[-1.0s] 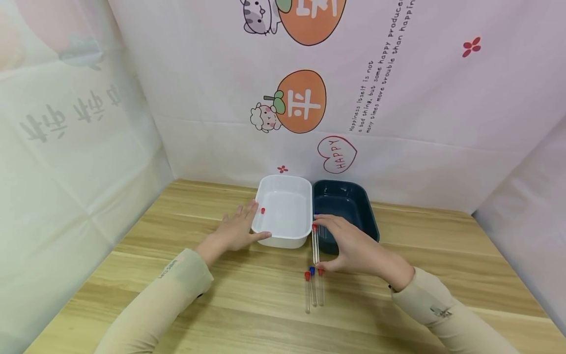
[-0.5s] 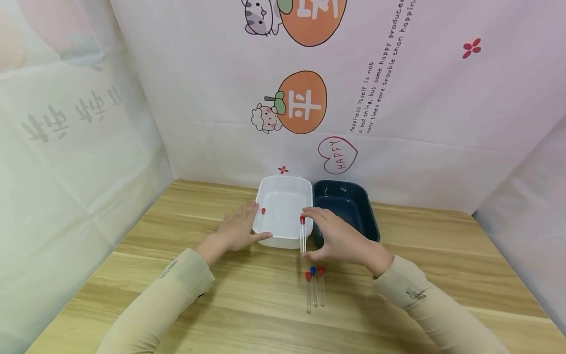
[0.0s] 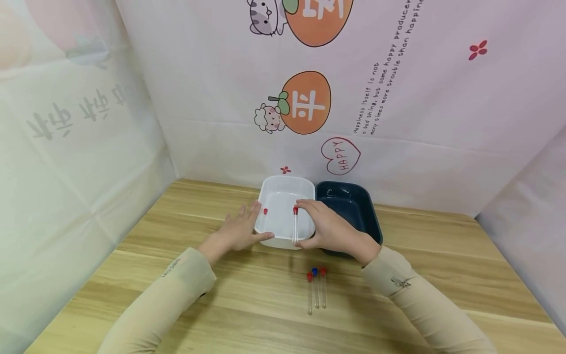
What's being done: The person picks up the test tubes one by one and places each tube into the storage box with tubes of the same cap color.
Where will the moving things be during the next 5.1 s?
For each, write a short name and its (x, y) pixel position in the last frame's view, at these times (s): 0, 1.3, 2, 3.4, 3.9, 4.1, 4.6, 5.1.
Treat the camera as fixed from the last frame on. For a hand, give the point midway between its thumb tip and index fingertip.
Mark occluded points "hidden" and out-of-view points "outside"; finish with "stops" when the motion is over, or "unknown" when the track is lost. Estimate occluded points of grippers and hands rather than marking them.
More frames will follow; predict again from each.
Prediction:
red-capped test tube: (295, 225) (280, 213) (271, 217) (268, 221) stops
right hand: (301, 223) (284, 213) (275, 216) (272, 222) (271, 222) (272, 218) (279, 206) (283, 196)

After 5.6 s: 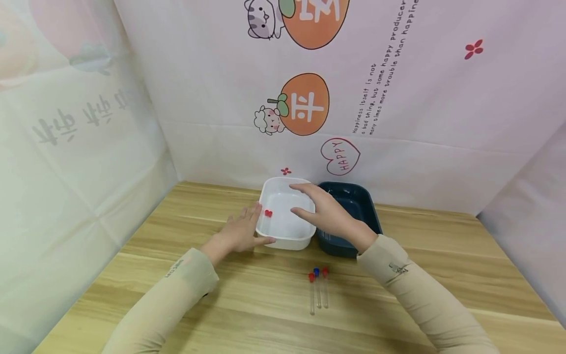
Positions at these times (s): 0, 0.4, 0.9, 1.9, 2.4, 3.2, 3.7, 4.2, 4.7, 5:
red-capped test tube: (326, 288) (326, 288) (326, 288) (326, 288) (326, 288) (327, 288) (329, 286) (328, 279) (319, 261) (315, 245)
right hand: (296, 199) (306, 209) (324, 233) (329, 276) (330, 286) (331, 287) (333, 285) (331, 276) (324, 258) (319, 244)

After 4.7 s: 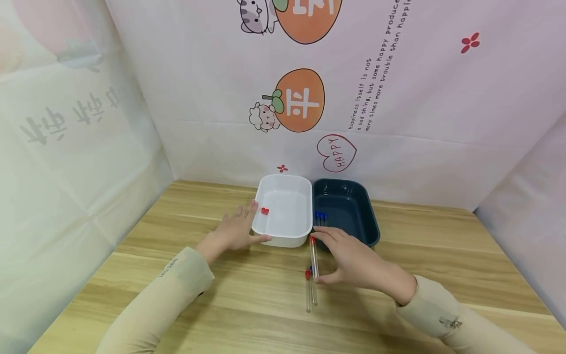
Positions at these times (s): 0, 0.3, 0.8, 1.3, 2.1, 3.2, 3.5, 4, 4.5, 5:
red-capped test tube: (315, 259) (311, 243) (306, 227) (295, 216) (279, 209) (273, 216) (273, 217) (271, 221) stops
right hand: (320, 256) (315, 242) (312, 226) (300, 215) (284, 209) (277, 217) (277, 219) stops

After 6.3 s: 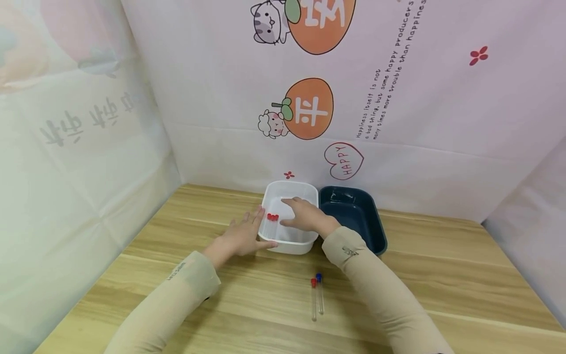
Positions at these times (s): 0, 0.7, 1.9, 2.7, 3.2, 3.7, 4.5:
right hand: (286, 212) (285, 206) (319, 243) (330, 286) (329, 290) stops

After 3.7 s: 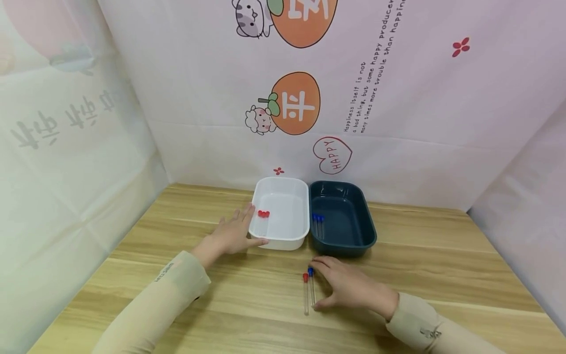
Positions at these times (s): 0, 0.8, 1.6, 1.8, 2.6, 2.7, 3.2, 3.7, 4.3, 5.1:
blue-capped test tube: (312, 288) (312, 288) (321, 279) (323, 278) (334, 246) (334, 243) (336, 229) (334, 222) (330, 222) (327, 226)
right hand: (317, 284) (316, 285) (324, 275) (326, 274) (337, 243) (337, 241) (341, 227) (339, 220) (335, 220) (333, 226)

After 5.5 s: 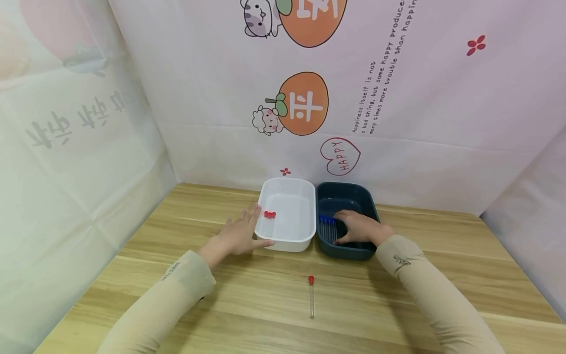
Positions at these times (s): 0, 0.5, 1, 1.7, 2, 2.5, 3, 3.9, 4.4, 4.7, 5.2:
right hand: (339, 230) (339, 230) (339, 227) (332, 212) (328, 215) (326, 229) (325, 261) (319, 290) (316, 295) stops

